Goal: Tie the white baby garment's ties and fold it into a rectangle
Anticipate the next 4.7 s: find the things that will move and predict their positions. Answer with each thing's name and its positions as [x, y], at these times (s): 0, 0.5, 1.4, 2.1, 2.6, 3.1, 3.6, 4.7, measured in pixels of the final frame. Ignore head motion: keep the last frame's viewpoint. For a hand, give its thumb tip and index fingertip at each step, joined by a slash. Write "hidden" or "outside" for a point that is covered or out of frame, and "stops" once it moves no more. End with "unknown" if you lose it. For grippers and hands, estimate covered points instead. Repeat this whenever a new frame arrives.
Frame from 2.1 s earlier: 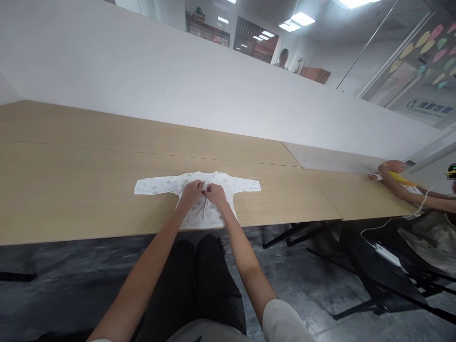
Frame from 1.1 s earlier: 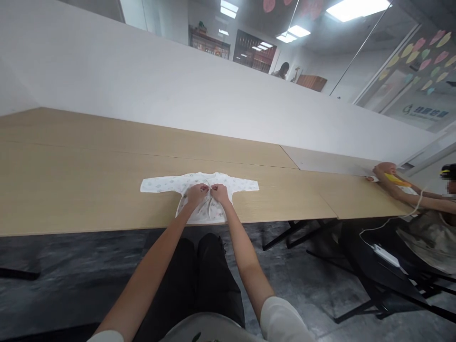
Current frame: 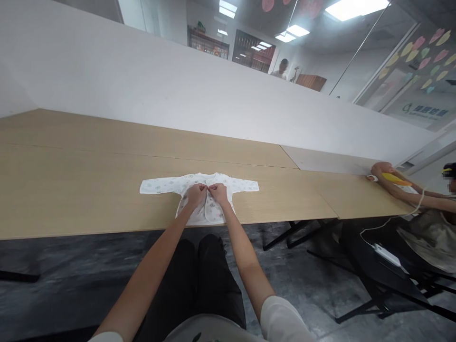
left hand: [206, 187]/[208, 189] [204, 189]/[206, 187] [204, 202]/[205, 201] [207, 200]/[209, 200] [207, 200]/[209, 200] [207, 200]/[209, 200] [207, 200]/[209, 200] [207, 200]/[207, 194]
right hand: [209, 189]/[207, 189] [211, 190]/[209, 194] [208, 201]/[208, 203] [213, 201]/[210, 200] [213, 200]/[209, 199] [213, 200]/[209, 198] [210, 200]/[208, 200] [209, 200]/[209, 202]

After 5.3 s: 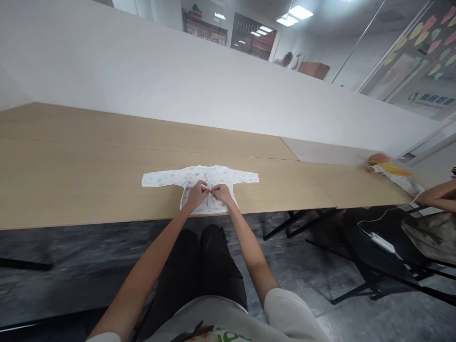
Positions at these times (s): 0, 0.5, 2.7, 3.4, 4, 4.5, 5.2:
white patterned baby shirt: [208, 189] [207, 189] [206, 191] [205, 192] [206, 190] [206, 189] [203, 159]
left hand: [206, 191]/[207, 186] [208, 193]/[208, 190] [156, 175]/[152, 173] [192, 172]/[192, 163] [149, 174]/[147, 168] [186, 169]/[186, 169] [168, 159]/[168, 161]
right hand: [211, 192]/[210, 194] [216, 190]/[211, 193] [256, 174]/[257, 172] [215, 173]/[215, 166] [258, 167]/[258, 164] [233, 170]/[232, 169] [232, 160]/[235, 163]

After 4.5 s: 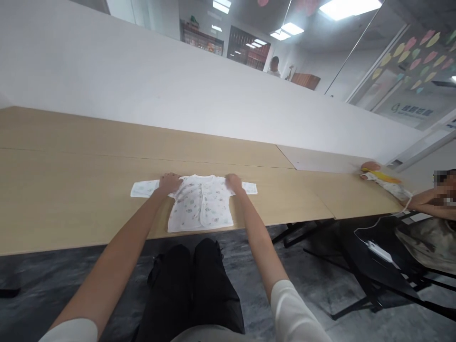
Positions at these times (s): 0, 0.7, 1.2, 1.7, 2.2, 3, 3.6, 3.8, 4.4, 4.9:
white patterned baby shirt: [202, 201] [199, 170] [199, 201] stops
left hand: [180, 180]/[180, 180] [161, 171]/[161, 173] [158, 219]/[161, 218] [190, 237]/[197, 226] [191, 239]/[197, 226] [168, 218]/[167, 208] [153, 196]/[154, 195] [156, 199]/[150, 194] [182, 194]/[181, 185] [190, 221]/[195, 213]
right hand: [230, 180]/[229, 179] [229, 171]/[232, 174] [241, 212]/[239, 206] [255, 201]/[261, 202] [211, 192]/[211, 192] [217, 215]/[219, 205] [218, 210]/[216, 205] [208, 206]/[205, 205] [201, 196]/[196, 202] [209, 203]/[209, 199]

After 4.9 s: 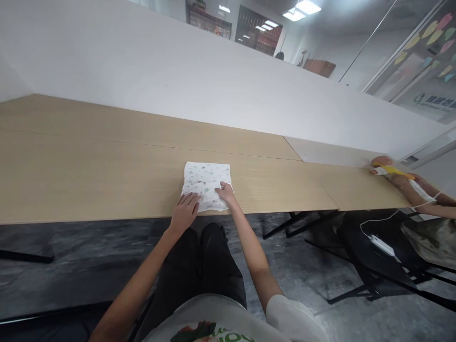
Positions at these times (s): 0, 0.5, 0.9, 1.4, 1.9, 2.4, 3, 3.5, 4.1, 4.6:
white patterned baby shirt: [207, 187] [207, 188] [207, 201] [205, 190] [208, 190] [207, 190] [208, 191] [207, 191] [208, 193] [206, 198]
left hand: [198, 204]/[202, 198] [191, 216]/[194, 204] [183, 222]/[189, 218] [185, 185]/[176, 174] [189, 183]/[189, 174] [192, 190]/[193, 182] [183, 190]/[184, 187] [183, 190]/[183, 185] [183, 195]/[190, 188] [189, 189]/[190, 187]
right hand: [215, 190]/[215, 186] [223, 205]/[223, 201] [238, 215]/[231, 213] [227, 181]/[228, 175] [233, 184]/[231, 178] [225, 189]/[225, 183] [240, 189]/[235, 189] [236, 183]/[233, 183] [229, 191]/[225, 182] [226, 187]/[225, 186]

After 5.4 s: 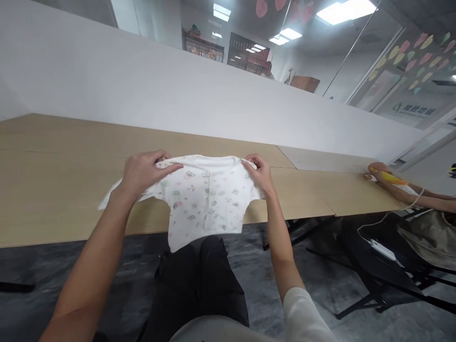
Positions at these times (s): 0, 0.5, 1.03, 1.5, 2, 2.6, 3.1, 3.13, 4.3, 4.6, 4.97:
left hand: [181, 164]/[169, 162] [179, 179]/[174, 180] [163, 177]/[161, 176] [201, 183]/[202, 183] [202, 185]/[203, 185] [203, 185]/[205, 185] [202, 186]/[205, 183] [201, 186]/[205, 182] [203, 193]/[202, 191] stops
right hand: [243, 161]/[243, 163] [220, 175]/[228, 180] [241, 174]/[241, 176] [206, 183]/[202, 182] [208, 184]/[203, 184] [208, 185]/[206, 183] [206, 184]/[206, 182] [206, 185]/[205, 182] [207, 194]/[203, 192] [207, 193]/[205, 193] [208, 193]/[206, 195]

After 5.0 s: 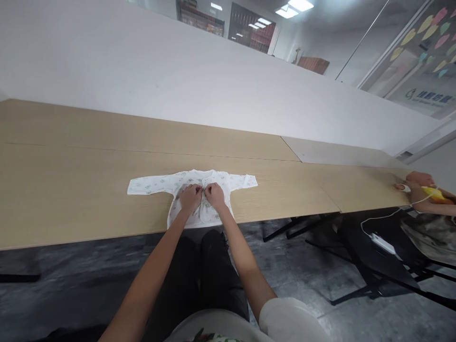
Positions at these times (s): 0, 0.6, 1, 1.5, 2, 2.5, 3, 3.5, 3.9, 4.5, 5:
left hand: [200, 189]/[200, 189] [201, 189]/[204, 188] [199, 187]/[200, 186] [201, 201]/[200, 202] [201, 203]/[202, 203] [201, 203]/[201, 204] [203, 201]/[204, 201] [205, 202]/[205, 201] [201, 201]/[201, 200] [197, 183]/[201, 181] [200, 180]/[201, 181]
right hand: [207, 189]/[205, 191] [205, 188]/[203, 190] [209, 187]/[207, 185] [206, 202]/[203, 202] [207, 203]/[206, 203] [207, 202]/[205, 204] [208, 201]/[205, 202] [206, 201]/[204, 200] [214, 199]/[211, 195] [205, 180]/[202, 180] [209, 181]/[206, 177]

